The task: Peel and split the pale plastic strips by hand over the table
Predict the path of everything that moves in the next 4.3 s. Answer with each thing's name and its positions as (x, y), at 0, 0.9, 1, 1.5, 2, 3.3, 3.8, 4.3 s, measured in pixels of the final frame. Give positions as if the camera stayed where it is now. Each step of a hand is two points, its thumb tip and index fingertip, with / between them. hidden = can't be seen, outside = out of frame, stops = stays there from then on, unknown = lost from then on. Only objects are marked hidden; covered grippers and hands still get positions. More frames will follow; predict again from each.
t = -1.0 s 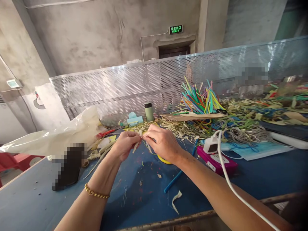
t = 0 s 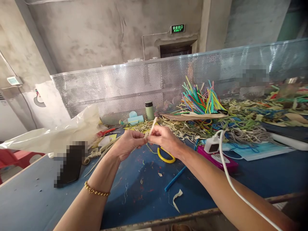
knotted bunch of pale strips: (147, 136) (140, 138) (139, 138) (140, 138) (144, 134) (144, 141) (145, 141) (147, 145)
left hand: (148, 142)/(144, 146) (140, 140)/(137, 143) (139, 139)/(135, 143) (143, 138)/(139, 141) (147, 138)/(145, 142) (150, 145)/(146, 149) (146, 145)/(142, 148) (150, 150)/(144, 153)
right hand: (147, 139)/(150, 139) (149, 138)/(151, 140) (150, 137)/(151, 138) (148, 129)/(148, 133) (146, 130)/(148, 136) (146, 138)/(145, 139) (149, 138)/(145, 138) (148, 140)/(146, 142)

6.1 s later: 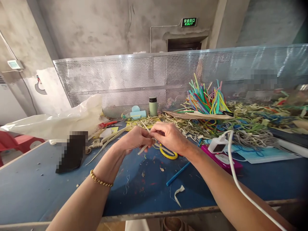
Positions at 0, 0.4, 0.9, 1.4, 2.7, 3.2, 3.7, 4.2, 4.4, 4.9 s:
knotted bunch of pale strips: (151, 137) (152, 135) (155, 135) (156, 133) (149, 125) (154, 128) (152, 129) (150, 128) (151, 128) (155, 134)
left hand: (157, 143)/(152, 147) (157, 141)/(156, 143) (159, 137)/(158, 140) (160, 133)/(160, 136) (150, 121)/(148, 127) (158, 128)/(154, 137) (154, 124)/(153, 131) (153, 124)/(152, 131) (153, 124)/(153, 132) (163, 137)/(157, 143)
right hand: (151, 133)/(153, 138) (150, 131)/(153, 136) (152, 128)/(151, 134) (153, 124)/(154, 128) (156, 120)/(162, 132) (154, 125)/(156, 128) stops

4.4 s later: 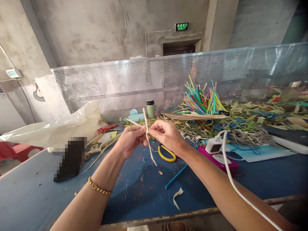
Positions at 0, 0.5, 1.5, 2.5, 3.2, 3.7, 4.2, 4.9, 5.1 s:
knotted bunch of pale strips: (147, 132) (151, 137) (150, 135) (152, 132) (154, 132) (152, 137) (154, 141) (152, 138) (152, 138)
left hand: (149, 127)/(149, 136) (160, 140)/(154, 146) (154, 131)/(152, 138) (157, 136)/(153, 142) (157, 135)/(156, 139) (157, 139)/(155, 142) (157, 147)/(158, 148) (160, 148)/(157, 151) (158, 143)/(155, 148)
right hand: (149, 131)/(152, 134) (151, 130)/(152, 132) (156, 119)/(158, 116) (152, 127)/(155, 130) (153, 125)/(157, 128) (153, 125)/(162, 134) (147, 136)/(151, 137) (149, 133)/(151, 135) (152, 129)/(152, 131)

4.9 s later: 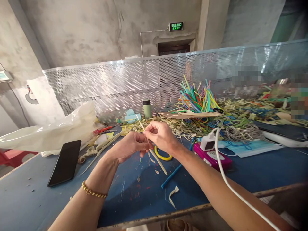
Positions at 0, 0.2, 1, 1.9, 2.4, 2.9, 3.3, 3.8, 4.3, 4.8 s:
knotted bunch of pale strips: (148, 138) (148, 137) (143, 128) (144, 130) (142, 129) (143, 129) stops
left hand: (155, 147)/(153, 151) (153, 143)/(151, 148) (146, 131)/(147, 132) (147, 130)/(144, 130) (143, 129)/(141, 129) (144, 131)/(144, 128) (144, 129)/(143, 130) (145, 129)/(145, 127) (144, 127)/(142, 129) (144, 127)/(144, 130)
right hand: (145, 133)/(146, 135) (147, 129)/(147, 131) (144, 129)/(146, 136) (144, 131)/(144, 133) (148, 126)/(150, 130) (144, 131)/(146, 136) (143, 132)/(149, 138) (144, 131)/(146, 137) (142, 133)/(147, 139) (144, 127)/(143, 129)

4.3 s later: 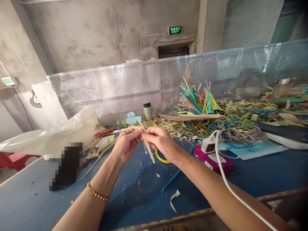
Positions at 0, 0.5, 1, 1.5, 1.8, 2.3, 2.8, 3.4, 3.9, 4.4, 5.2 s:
left hand: (143, 130)/(142, 132) (144, 130)/(143, 133) (145, 132)/(146, 135) (145, 132)/(144, 135) (144, 131)/(143, 133) (148, 131)/(149, 137) (147, 133)/(149, 138) (147, 134)/(148, 138) (147, 132)/(149, 137) (147, 133)/(150, 141) (145, 134)/(146, 135)
right hand: (141, 136)/(146, 143) (144, 130)/(143, 132) (146, 131)/(148, 134) (143, 132)/(147, 134) (143, 132)/(146, 133) (145, 128)/(150, 131) (146, 128)/(148, 133) (146, 128)/(150, 132) (146, 128)/(150, 132) (144, 128)/(147, 132) (146, 135)/(146, 134)

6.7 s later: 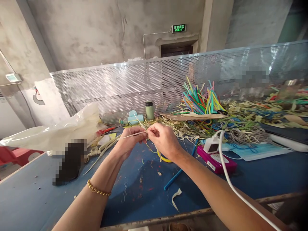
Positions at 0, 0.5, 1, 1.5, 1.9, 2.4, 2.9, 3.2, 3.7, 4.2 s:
knotted bunch of pale strips: (146, 132) (146, 130) (146, 131) (147, 132) (151, 134) (151, 134) (150, 134) (151, 141) (147, 130) (146, 129)
left hand: (150, 135)/(149, 137) (148, 130)/(147, 134) (150, 132)/(147, 136) (150, 133)/(148, 137) (154, 137)/(153, 140) (152, 136)/(153, 138) (152, 138)/(151, 140) (156, 149)/(152, 153) (148, 133)/(148, 137) (147, 130)/(146, 132)
right hand: (149, 131)/(149, 134) (152, 127)/(151, 128) (152, 132)/(152, 135) (153, 130)/(152, 133) (150, 128)/(152, 132) (150, 127)/(154, 131) (155, 125)/(160, 130) (145, 135)/(143, 134) (150, 128)/(150, 130) (150, 129)/(147, 132)

